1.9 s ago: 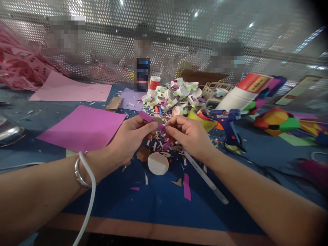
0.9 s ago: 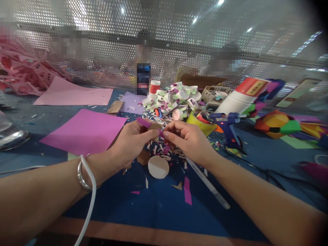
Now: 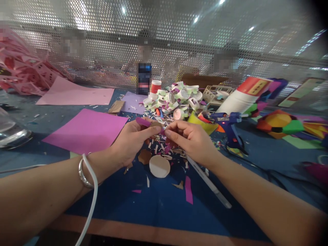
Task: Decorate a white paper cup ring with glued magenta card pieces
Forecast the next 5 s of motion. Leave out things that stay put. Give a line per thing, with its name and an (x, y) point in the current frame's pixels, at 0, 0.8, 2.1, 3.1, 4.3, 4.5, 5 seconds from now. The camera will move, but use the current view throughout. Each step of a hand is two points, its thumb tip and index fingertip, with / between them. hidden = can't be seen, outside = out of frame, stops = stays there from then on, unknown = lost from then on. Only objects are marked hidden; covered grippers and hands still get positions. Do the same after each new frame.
cardboard disc with magenta strips: (154, 125) (173, 116) (163, 145) (163, 146) (140, 106) stops
white paper cup ring: (159, 166) (159, 166) (163, 146) (165, 146) (139, 113) stops
white paper cup base: hidden (138, 134) (138, 134) (138, 134) (138, 134) (138, 134) (143, 167)
left hand: (163, 127)/(160, 131) (171, 185)/(163, 153) (162, 159)/(173, 136) (165, 161)/(176, 134) (143, 110)/(137, 102) (143, 109)/(136, 104) (145, 110)/(138, 105)
right hand: (164, 131)/(167, 136) (184, 120)/(187, 127) (171, 143)/(177, 147) (171, 145)/(177, 146) (156, 150)/(153, 145) (149, 139)/(147, 136) (152, 162)/(154, 165)

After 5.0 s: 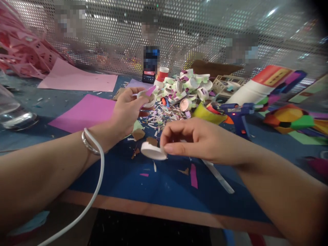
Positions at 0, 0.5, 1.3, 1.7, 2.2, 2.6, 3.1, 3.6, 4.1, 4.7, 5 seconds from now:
cardboard disc with magenta strips: (149, 93) (157, 97) (157, 117) (161, 130) (161, 131) (162, 130) (163, 133) (164, 136) (162, 139) hidden hidden
white paper cup ring: (147, 100) (153, 104) (160, 113) hidden hidden hidden (171, 136) (171, 139) hidden hidden hidden
white paper cup base: (154, 152) (158, 149) (177, 126) (177, 129) (176, 133) (177, 134) (178, 136) (178, 139) (176, 141) (174, 132) (174, 132)
left hand: (154, 97)/(147, 91) (158, 103)/(154, 96) (171, 125)/(167, 107) (178, 145)/(181, 128) (180, 150)/(181, 137) (181, 148)/(180, 135) (183, 153)/(176, 139) (184, 156)/(174, 140) (180, 158)/(183, 136) (174, 138)/(175, 114) (174, 139)/(174, 122)
right hand: (162, 147)/(164, 151) (162, 137)/(164, 139) (182, 136)/(178, 117) (185, 139)/(176, 123) (184, 143)/(174, 128) (185, 144)/(173, 125) (184, 147)/(173, 128) (184, 148)/(173, 132) (183, 150)/(171, 134) (184, 130)/(176, 125) (185, 126)/(179, 125)

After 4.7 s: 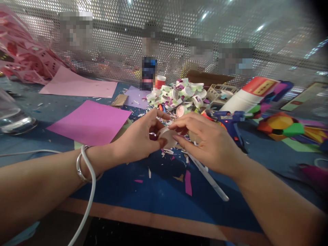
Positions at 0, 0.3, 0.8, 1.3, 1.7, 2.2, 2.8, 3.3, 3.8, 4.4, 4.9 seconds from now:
white paper cup base: (168, 138) (168, 138) (169, 142) (168, 148) (164, 133) (167, 133) (169, 130) (169, 130) (167, 130) (173, 124) (169, 127)
left hand: (168, 144)/(169, 121) (168, 145)/(168, 129) (165, 148)/(165, 131) (166, 152)/(166, 134) (166, 138)/(165, 127) (174, 135)/(171, 127) (175, 129)/(172, 130) (170, 119)/(171, 126) (172, 146)/(172, 119) (174, 121)/(170, 134) (168, 115)/(175, 121)
right hand: (177, 136)/(169, 131) (178, 133)/(172, 132) (177, 136)/(171, 138) (173, 141)/(170, 144) (173, 135)/(173, 135) (176, 131)/(173, 132) (178, 130)/(175, 130) (180, 124)/(181, 120) (179, 125)/(180, 121) (180, 126)/(177, 120) (176, 133)/(180, 122)

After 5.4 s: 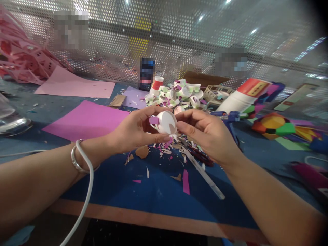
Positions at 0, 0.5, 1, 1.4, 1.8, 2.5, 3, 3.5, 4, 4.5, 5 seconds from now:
cardboard disc with magenta strips: (156, 121) (164, 123) (168, 125) (168, 127) (168, 130) (158, 109) (161, 109) (167, 125) (168, 126) (152, 107) (162, 115)
white paper cup ring: (167, 123) (163, 125) (166, 129) (166, 132) (168, 136) (161, 121) (161, 119) (158, 117) (159, 118) (158, 118) (163, 120)
white paper cup base: (167, 126) (167, 125) (171, 129) (170, 132) (171, 136) (166, 120) (166, 119) (161, 112) (162, 115) (164, 117) (167, 119)
left hand: (170, 140)/(173, 115) (169, 138)/(168, 119) (175, 145)/(165, 123) (173, 147)/(164, 129) (171, 149)/(168, 129) (160, 123)/(167, 114) (157, 117)/(165, 117) (152, 115)/(161, 111) (155, 118)/(164, 113) (163, 128)/(164, 109) (170, 133)/(166, 112)
right hand: (175, 126)/(173, 120) (171, 133)/(174, 132) (173, 136)/(179, 141) (172, 141)/(179, 143) (177, 126)/(177, 125) (179, 120)/(177, 118) (174, 124)/(173, 121) (172, 126)/(178, 139) (172, 125)/(180, 137) (174, 126)/(178, 126) (173, 132)/(174, 133)

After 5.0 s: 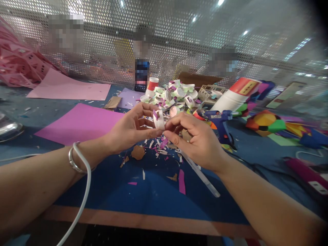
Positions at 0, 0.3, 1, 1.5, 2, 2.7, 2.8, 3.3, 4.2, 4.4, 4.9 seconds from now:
cardboard disc with magenta strips: (156, 115) (158, 119) (160, 121) (160, 121) (156, 122) hidden hidden hidden (164, 126) (143, 117) (140, 114)
white paper cup ring: (157, 121) (159, 124) (162, 127) (162, 128) (159, 127) (159, 129) (158, 129) hidden hidden hidden hidden
white paper cup base: (160, 120) (163, 124) (166, 126) (166, 127) (163, 126) (162, 125) (161, 126) (160, 130) (154, 121) (156, 124) (151, 118)
left hand: (163, 133)/(160, 113) (165, 136)/(156, 120) (166, 139)/(160, 124) (168, 139)/(159, 126) (166, 135)/(165, 123) (164, 135)/(163, 127) (165, 137)/(164, 128) (163, 125)/(161, 127) (158, 122)/(150, 121) (159, 122)/(152, 121) (154, 118)/(146, 117)
right hand: (167, 132)/(168, 133) (168, 135)/(170, 138) (170, 137)/(174, 140) (170, 136)/(175, 140) (166, 139)/(167, 141) (167, 133)/(169, 125) (167, 133)/(169, 127) (167, 132)/(168, 125) (167, 129)/(172, 136) stops

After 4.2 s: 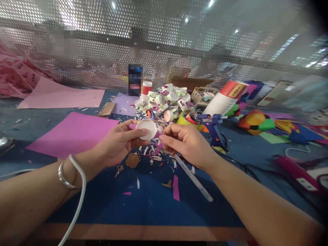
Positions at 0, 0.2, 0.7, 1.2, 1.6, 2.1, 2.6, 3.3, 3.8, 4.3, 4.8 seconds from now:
cardboard disc with magenta strips: (156, 135) (135, 127) (132, 123) (143, 151) (152, 175) (153, 176) (153, 176) (153, 176) (156, 157) (157, 149) (157, 149)
white paper cup base: (146, 129) (148, 132) (143, 126) (135, 122) (150, 160) (145, 163) (145, 163) (145, 163) (147, 148) (152, 139) (152, 139)
magenta card strip: (176, 188) (176, 188) (176, 188) (176, 188) (176, 188) (176, 188) (176, 190) (161, 158) hidden hidden hidden
left hand: (150, 131)/(142, 130) (151, 131)/(144, 130) (146, 127)/(138, 125) (138, 120)/(137, 120) (150, 158)/(151, 150) (147, 144)/(148, 143) (145, 131)/(145, 129) (129, 160)/(133, 146) (137, 142)/(138, 143) (138, 157)/(138, 160) (160, 184)/(166, 179)
right hand: (159, 137)/(165, 143) (158, 139)/(164, 144) (158, 137)/(163, 143) (165, 132)/(168, 136) (176, 152)/(183, 156) (177, 171)/(179, 167) (181, 186)/(180, 183) (172, 148)/(175, 153) (165, 162)/(166, 163) (164, 166)/(164, 166) (167, 161)/(167, 166)

